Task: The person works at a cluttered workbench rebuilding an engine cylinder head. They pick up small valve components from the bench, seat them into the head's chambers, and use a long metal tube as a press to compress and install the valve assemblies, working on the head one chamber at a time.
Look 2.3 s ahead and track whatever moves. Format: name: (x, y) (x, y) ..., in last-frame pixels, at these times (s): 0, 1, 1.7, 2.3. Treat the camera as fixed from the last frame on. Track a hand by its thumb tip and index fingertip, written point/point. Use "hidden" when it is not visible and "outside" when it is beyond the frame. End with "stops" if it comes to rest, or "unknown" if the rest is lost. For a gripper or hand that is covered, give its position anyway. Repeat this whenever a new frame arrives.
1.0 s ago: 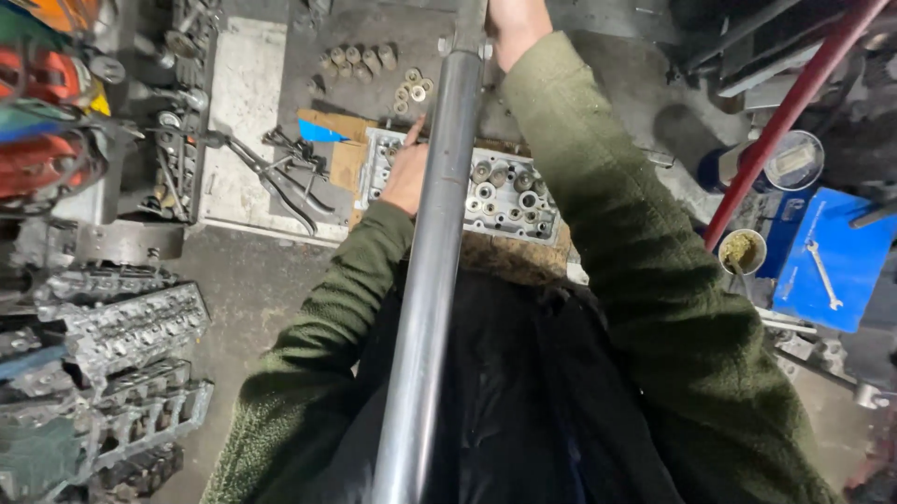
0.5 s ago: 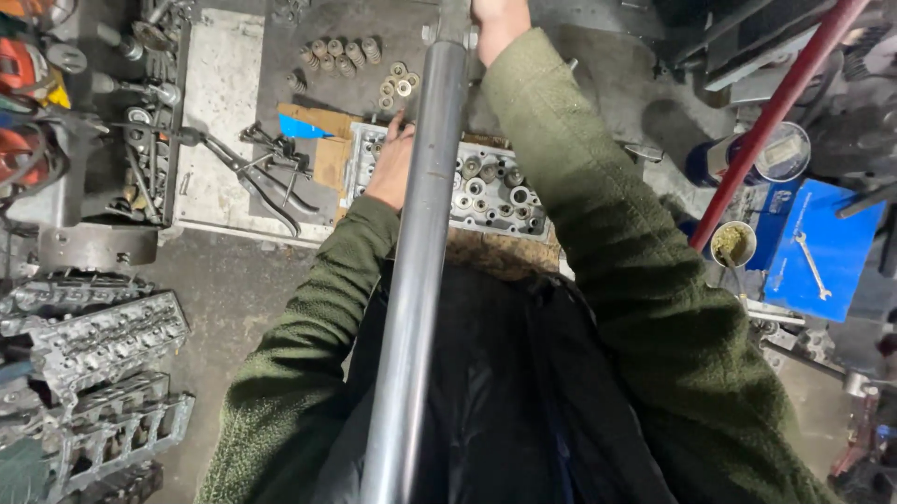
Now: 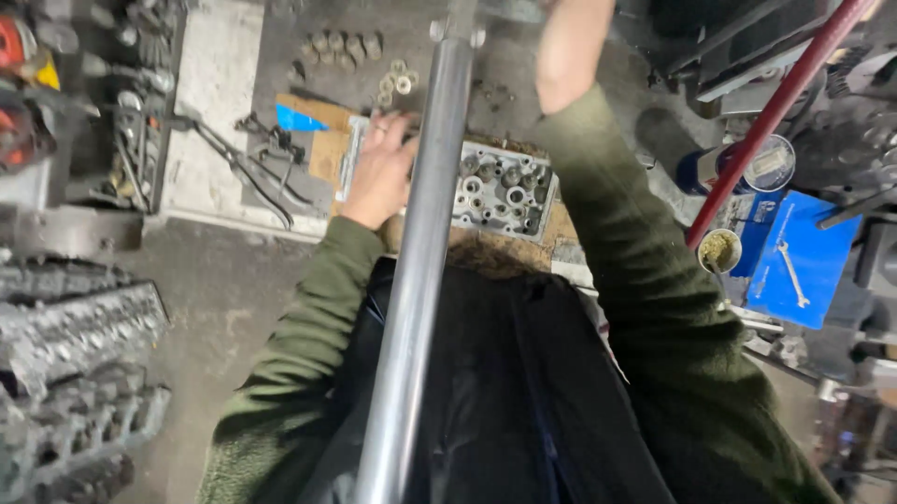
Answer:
long metal tube press lever: (419, 231) (461, 194) (452, 192) (437, 192)
left hand: (423, 168)/(427, 128) (460, 309)/(479, 188) (467, 316)/(476, 178) (469, 315)/(462, 184)
right hand: outside/(567, 3) (488, 177)/(484, 171) stops

